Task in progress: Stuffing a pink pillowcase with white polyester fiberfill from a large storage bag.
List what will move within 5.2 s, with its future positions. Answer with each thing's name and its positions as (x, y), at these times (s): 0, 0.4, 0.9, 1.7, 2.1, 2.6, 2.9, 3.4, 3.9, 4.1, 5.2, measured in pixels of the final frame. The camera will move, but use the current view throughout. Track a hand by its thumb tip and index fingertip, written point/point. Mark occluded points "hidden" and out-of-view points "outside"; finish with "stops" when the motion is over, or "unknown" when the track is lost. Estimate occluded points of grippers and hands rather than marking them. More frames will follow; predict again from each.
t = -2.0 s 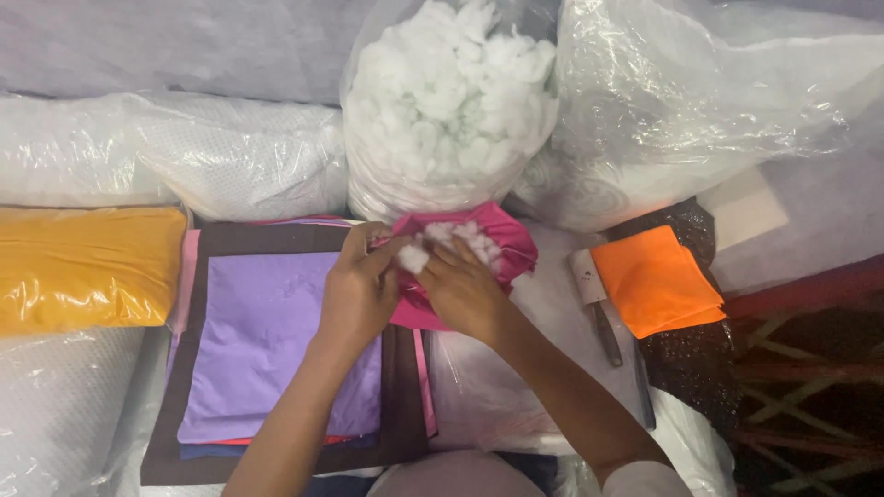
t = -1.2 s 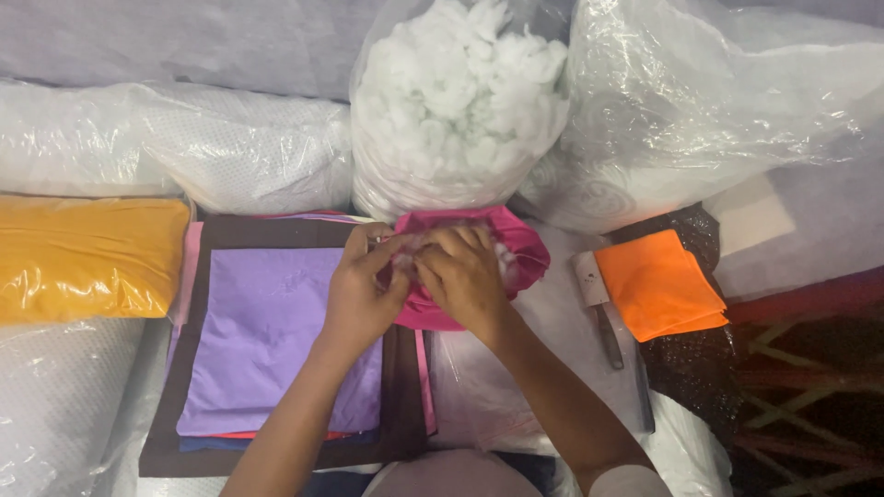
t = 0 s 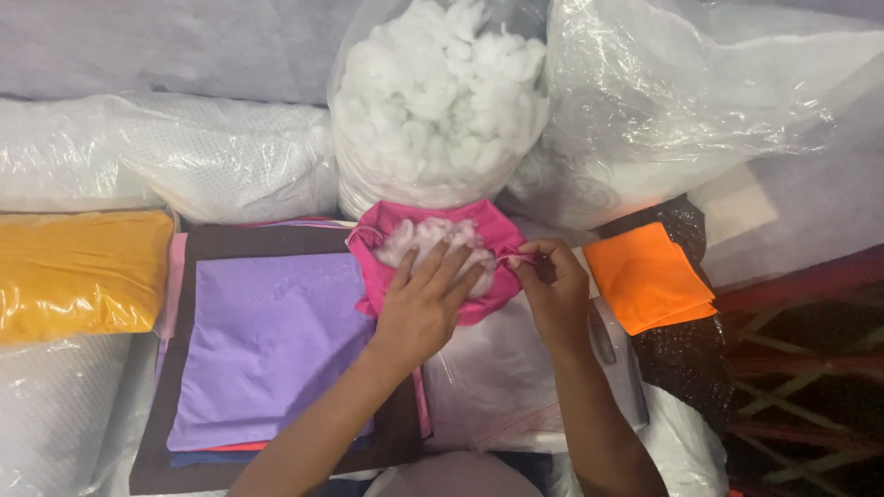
pink pillowcase: (439, 261) (443, 261) (447, 260) (447, 261) (449, 263) (446, 266) (448, 263) (442, 271) (448, 277) (446, 272) (450, 278)
left hand: (464, 297)/(482, 267) (432, 298)/(428, 265) (358, 235)/(366, 238) (340, 220)/(367, 226) (359, 238)/(370, 243) (368, 247)/(368, 243) (361, 243)/(372, 245) (369, 236)/(354, 221) (433, 357)/(419, 283) (428, 319)/(421, 286) (434, 304)/(456, 285)
right hand: (510, 258)/(519, 250) (531, 255)/(542, 243) (542, 245)/(546, 234) (520, 256)/(546, 224) (525, 263)/(535, 238) (530, 256)/(546, 256) (537, 245)/(552, 258) (532, 240)/(546, 248) (500, 276)/(496, 258) (499, 283)/(504, 250) (519, 279)/(516, 248)

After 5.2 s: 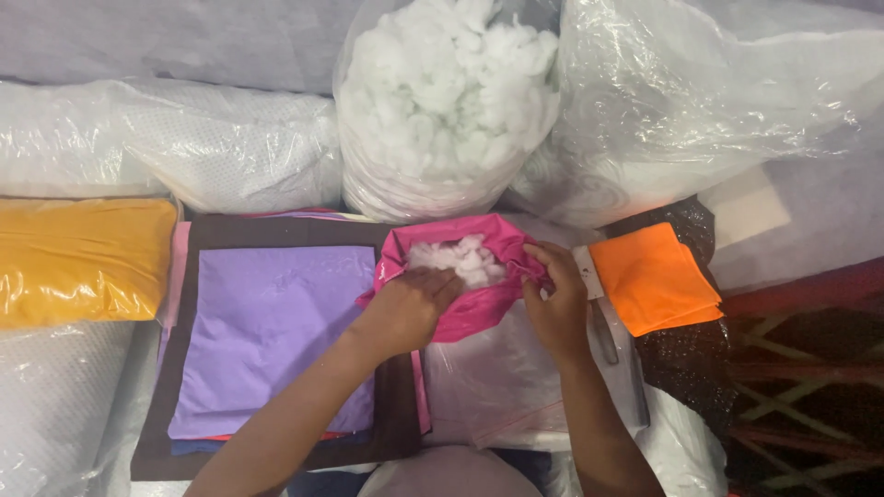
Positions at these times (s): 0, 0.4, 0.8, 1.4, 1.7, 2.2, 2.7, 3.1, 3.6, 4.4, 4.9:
small tuft of white fiberfill: hidden hidden hidden hidden hidden hidden hidden hidden hidden (528, 73) (478, 75)
left hand: (438, 302)/(461, 284) (438, 311)/(463, 284) (424, 307)/(429, 290) (411, 291)/(420, 283) (412, 281)/(427, 273) (421, 299)/(418, 273) (411, 291)/(412, 268) (404, 287)/(416, 281) (416, 299)/(421, 280) (383, 219)/(377, 176) (448, 103)/(457, 81)
right hand: (526, 279)/(523, 248) (461, 319)/(460, 275) (478, 308)/(457, 282) (475, 301)/(445, 268) (469, 292)/(436, 262) (453, 305)/(431, 270) (471, 286)/(472, 284) (475, 301)/(468, 289) (493, 141)/(492, 114) (505, 85)/(510, 86) (478, 107)/(500, 45)

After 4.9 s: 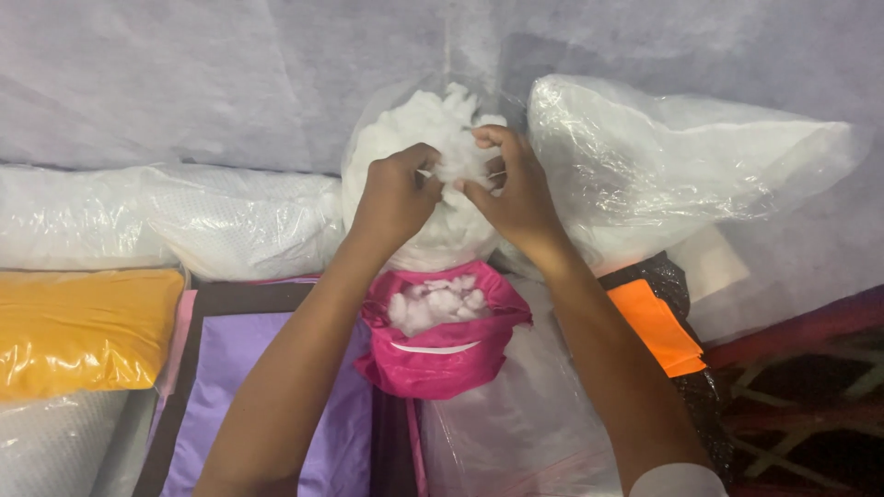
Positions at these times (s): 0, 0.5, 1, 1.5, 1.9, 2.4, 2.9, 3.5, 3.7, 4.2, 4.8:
small tuft of white fiberfill: (461, 160) (467, 172) (457, 170) (464, 169) (508, 252) (418, 301) (401, 311) hidden hidden hidden hidden
clump of white fiberfill: hidden hidden hidden hidden hidden hidden hidden (415, 119) (428, 138) (424, 161) (346, 137)
left hand: (437, 182)/(444, 165) (453, 173)/(430, 131) (455, 188)/(445, 171) (481, 193)/(480, 177) (413, 153)/(422, 158) (424, 178)/(429, 169) (408, 198)/(415, 162) (406, 155)/(401, 125) (417, 172)/(395, 112) (453, 180)/(439, 137) (349, 140)/(356, 123)
right hand: (463, 185)/(478, 138) (468, 172)/(461, 160) (476, 160)/(461, 153) (484, 179)/(469, 165) (537, 253)/(523, 249) (442, 294)/(432, 281) (422, 318)/(406, 302) (469, 258)/(473, 232) (433, 203)/(464, 172) (441, 185)/(440, 178) (495, 176)/(498, 148)

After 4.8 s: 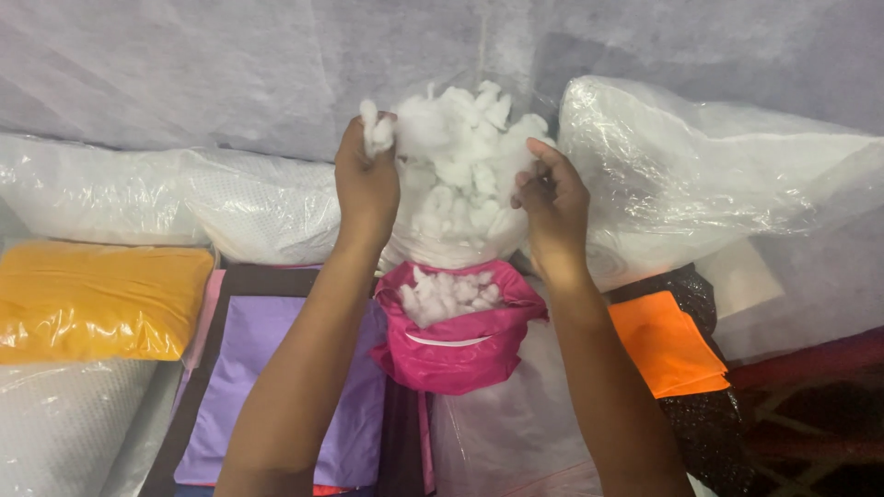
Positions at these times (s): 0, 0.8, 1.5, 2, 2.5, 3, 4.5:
clump of white fiberfill: (377, 130) (381, 162) (463, 368) (468, 396) (451, 352) (469, 310) hidden
small tuft of white fiberfill: (525, 155) (530, 189) (512, 274) (479, 328) hidden hidden hidden
left hand: (380, 133)/(388, 117) (403, 177)/(399, 161) (444, 357)/(466, 344) (469, 382)/(475, 370) (452, 349)/(462, 325) (447, 331)/(457, 295) (436, 344)/(418, 308)
right hand: (522, 176)/(527, 148) (517, 187)/(531, 184) (528, 288)/(523, 272) (492, 325)/(471, 322) (514, 324)/(514, 299) (509, 346)/(507, 335) (444, 335)/(431, 326)

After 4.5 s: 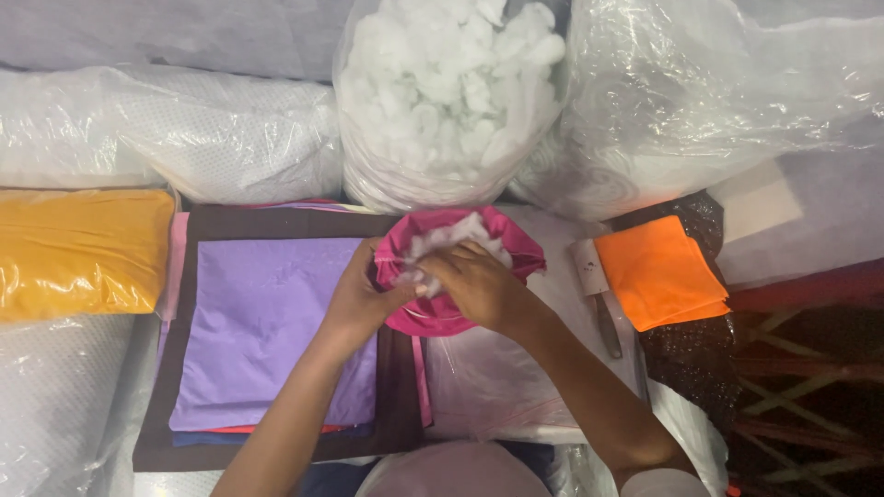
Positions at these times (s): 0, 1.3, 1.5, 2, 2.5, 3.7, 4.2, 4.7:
left hand: (427, 289)/(405, 250) (495, 343)/(490, 270) (482, 328)/(486, 265) (377, 238)/(378, 241) (383, 254)/(378, 262) (382, 253)/(380, 254) (359, 248)/(376, 253) (359, 254)/(363, 249)
right hand: (435, 278)/(421, 269) (545, 246)/(545, 245) (540, 256)/(545, 244) (544, 256)/(554, 246) (537, 267)/(551, 251) (480, 290)/(475, 285) (519, 259)/(522, 258) (545, 259)/(548, 257)

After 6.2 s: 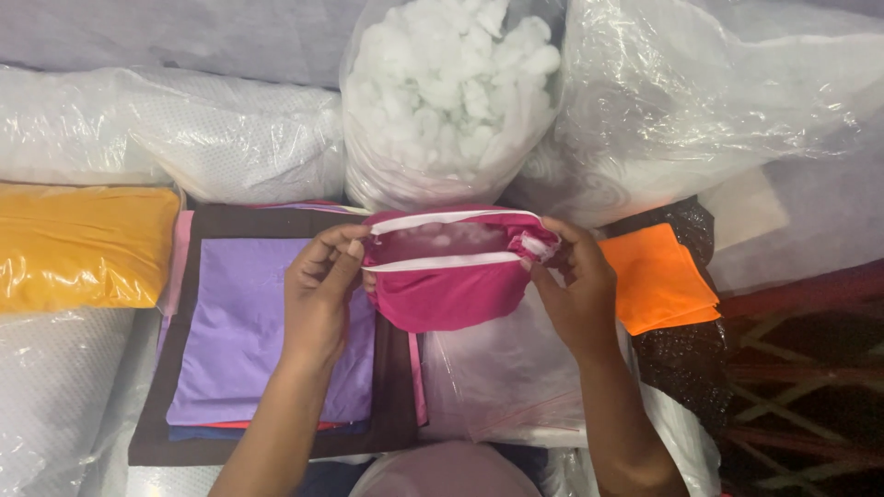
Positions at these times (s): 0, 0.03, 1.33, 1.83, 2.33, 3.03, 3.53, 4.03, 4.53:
left hand: (358, 245)/(367, 234) (362, 247)/(370, 235) (396, 274)/(354, 219) (415, 265)/(391, 213) (419, 265)/(423, 244) (399, 271)/(394, 240) (399, 276)/(391, 235) (398, 265)/(384, 226) (379, 252)/(386, 241)
right hand: (528, 262)/(547, 221) (531, 257)/(550, 222) (530, 285)/(534, 220) (498, 261)/(489, 242) (444, 272)/(438, 251) (495, 266)/(487, 249) (507, 277)/(525, 271) (508, 279)/(531, 244) (525, 277)/(512, 249)

